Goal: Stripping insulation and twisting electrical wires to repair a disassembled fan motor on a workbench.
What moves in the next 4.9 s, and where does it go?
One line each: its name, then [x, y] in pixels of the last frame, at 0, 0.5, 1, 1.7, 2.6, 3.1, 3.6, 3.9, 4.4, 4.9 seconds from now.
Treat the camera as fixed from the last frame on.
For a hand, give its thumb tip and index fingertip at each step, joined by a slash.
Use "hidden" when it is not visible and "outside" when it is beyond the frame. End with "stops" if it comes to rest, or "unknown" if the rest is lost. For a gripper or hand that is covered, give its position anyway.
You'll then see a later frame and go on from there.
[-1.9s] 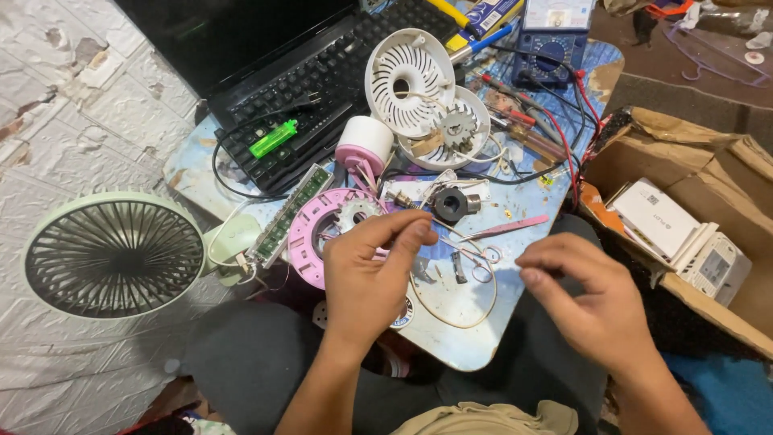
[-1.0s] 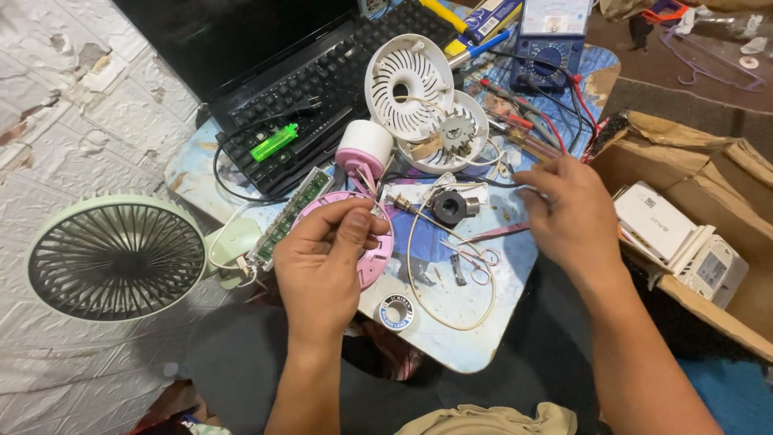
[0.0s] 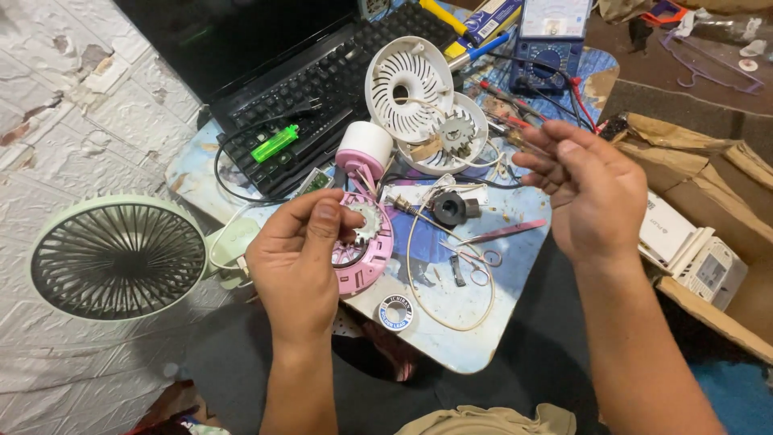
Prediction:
thin copper wire: [429, 175] [446, 177] [450, 213] [453, 225] [454, 219] [457, 220] [459, 224] stops
left hand: [330, 202]/[339, 193] [376, 208]/[381, 195] [431, 214]/[438, 206] [442, 222]/[449, 219] [446, 220]/[447, 208] [448, 219]/[452, 210] [454, 227]/[453, 202] [454, 235]/[459, 215] [454, 234]/[459, 216] [444, 222]/[454, 213]
right hand: [561, 149]/[544, 129] [517, 161]/[521, 144] [480, 211]/[515, 197] [459, 233]/[472, 209] [465, 218]/[456, 214] [467, 223]/[457, 216] [461, 226]/[457, 226] [457, 232]/[461, 233] [469, 224]/[461, 225] [461, 231]/[456, 228]

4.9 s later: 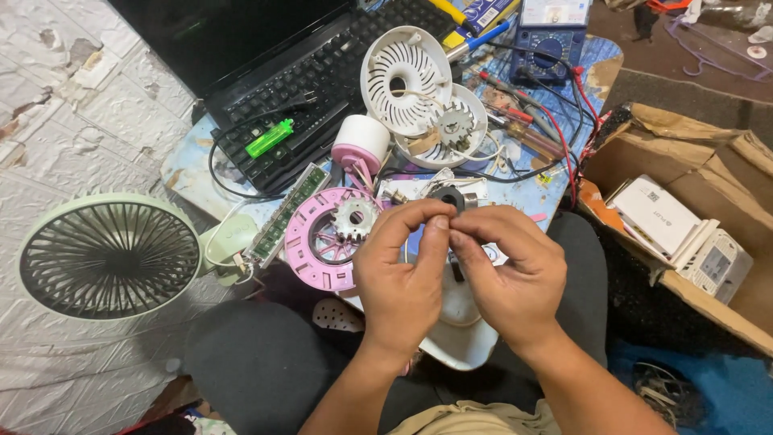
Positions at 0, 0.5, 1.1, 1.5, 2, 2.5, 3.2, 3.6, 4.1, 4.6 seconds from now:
pink-handled tweezers: [536, 217] [536, 217] [536, 217] [536, 217] [536, 217] [536, 217] [536, 217] [509, 223] [536, 167] [493, 213]
thin copper wire: [449, 224] [453, 228] [462, 238] [464, 244] [466, 233] [477, 236] [469, 228] [457, 225] [450, 219] [455, 233]
left hand: [437, 218]/[448, 209] [446, 222]/[398, 176] [465, 253]/[441, 183] [463, 253]/[444, 191] [452, 232]/[460, 211] [469, 240]/[471, 240] [456, 232]/[459, 229] [452, 226]/[455, 221] [442, 218]/[445, 217] [442, 233]/[449, 235]
right hand: [455, 226]/[451, 224] [451, 237]/[453, 239] [474, 242]/[460, 231] [477, 251]/[465, 246] [483, 235]/[477, 233] [488, 239]/[481, 233] [514, 212]/[514, 206] [489, 226]/[489, 216] [525, 168]/[507, 147] [475, 220]/[464, 205]

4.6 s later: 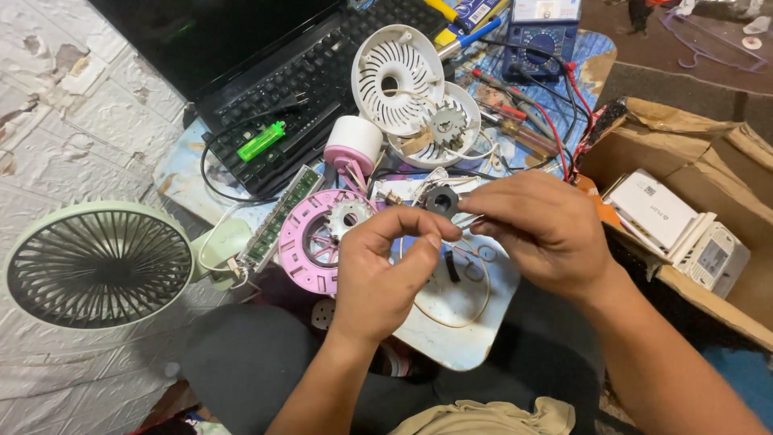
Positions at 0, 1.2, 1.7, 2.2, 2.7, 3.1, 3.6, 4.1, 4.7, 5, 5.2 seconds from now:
pink-handled tweezers: [481, 219] [471, 221] [466, 223] [467, 227] [463, 227] [451, 229] [454, 236] [453, 236] [461, 234] [473, 235] [477, 235]
right hand: [468, 222]/[457, 207] [473, 221]/[463, 210] [477, 224]/[465, 206] [476, 233]/[467, 215] [493, 231]/[469, 216] [483, 220]/[458, 220] [487, 244]/[460, 223] [491, 232]/[464, 225] [477, 233]/[460, 221] [487, 231]/[459, 221] [475, 243]/[457, 214]

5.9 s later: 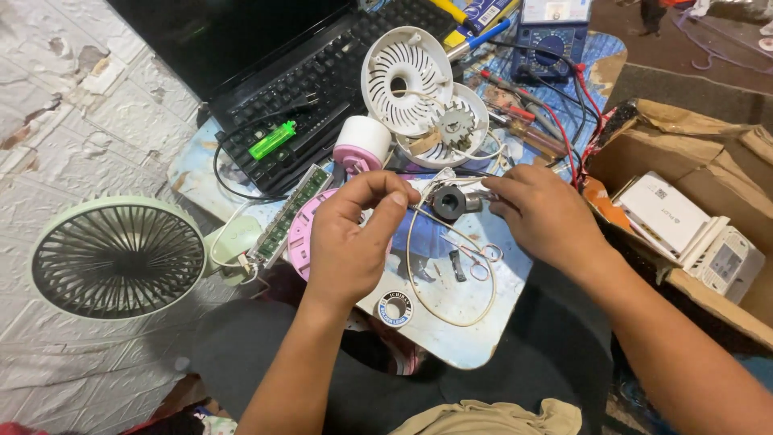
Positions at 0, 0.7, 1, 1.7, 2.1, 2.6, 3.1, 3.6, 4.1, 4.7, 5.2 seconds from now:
pink-handled tweezers: [486, 182] [496, 197] [505, 209] stops
thin copper wire: [417, 193] [438, 194] [445, 167] [512, 164] [484, 163] [426, 150] [439, 164] [519, 168] [452, 199] [406, 205] [397, 215]
left hand: [399, 196]/[408, 198] [410, 203]/[420, 169] [354, 193]/[376, 169] [517, 259]/[465, 167] [413, 190]/[438, 194] [256, 127]/[287, 140] [224, 181]/[260, 184] [308, 275]/[291, 224] [411, 270]/[364, 179] [318, 225]/[335, 222] [270, 255]/[289, 250]
right hand: [493, 206]/[487, 186] [470, 194]/[457, 191] [514, 163]/[502, 159] [532, 162]/[517, 159] [544, 143]/[532, 142] [578, 163]/[564, 165] [630, 149]/[624, 134] [531, 172]/[522, 162] [460, 206]/[449, 197] [486, 194]/[471, 185] [515, 181]/[499, 179]

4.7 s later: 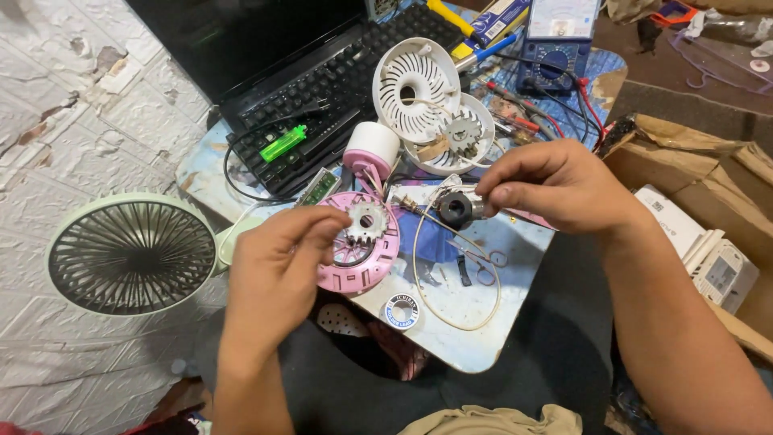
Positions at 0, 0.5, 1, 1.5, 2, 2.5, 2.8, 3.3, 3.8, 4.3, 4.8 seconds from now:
thin copper wire: [417, 208] [407, 217] [482, 198] [479, 207] [454, 238] [475, 220] [463, 241] [452, 244] [465, 246] [457, 272] [470, 289]
left hand: [332, 224]/[347, 222] [282, 253]/[300, 250] [344, 342]/[300, 240] [159, 328]/[174, 287] [448, 247]/[447, 197] [442, 238]/[452, 239] [448, 248]/[456, 244] [446, 256]/[451, 250] [457, 251]/[460, 251] [438, 254]/[444, 256] [451, 288]/[460, 290]
right hand: [494, 200]/[479, 190] [522, 188]/[506, 185] [495, 202]/[476, 188] [490, 213]/[474, 193] [462, 233]/[441, 205] [519, 201]/[503, 192] [479, 245]/[476, 223] [461, 239]/[454, 248] [473, 245]/[465, 244] [470, 295]/[479, 291] [487, 291]/[485, 290]

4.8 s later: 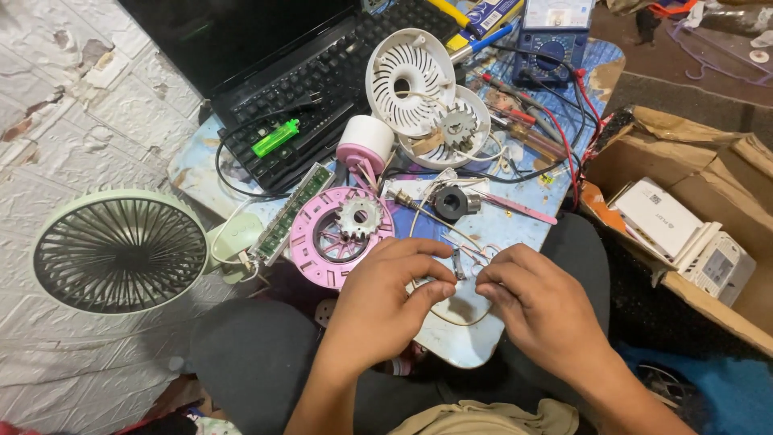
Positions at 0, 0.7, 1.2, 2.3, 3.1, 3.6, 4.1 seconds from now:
thin copper wire: [465, 285] [472, 280] [462, 271] [478, 295] [483, 293] stops
left hand: [445, 284]/[454, 286] [460, 270]/[465, 273] [439, 250]/[446, 244] [477, 283]/[487, 281] [477, 306]/[480, 306] [475, 311]/[481, 308] [475, 313]/[483, 307]
right hand: [482, 286]/[481, 286] [482, 290]/[483, 285] [484, 291]/[481, 298] [476, 303]/[464, 304] [491, 288]/[481, 263] [490, 294]/[482, 250] [495, 287]/[494, 259]

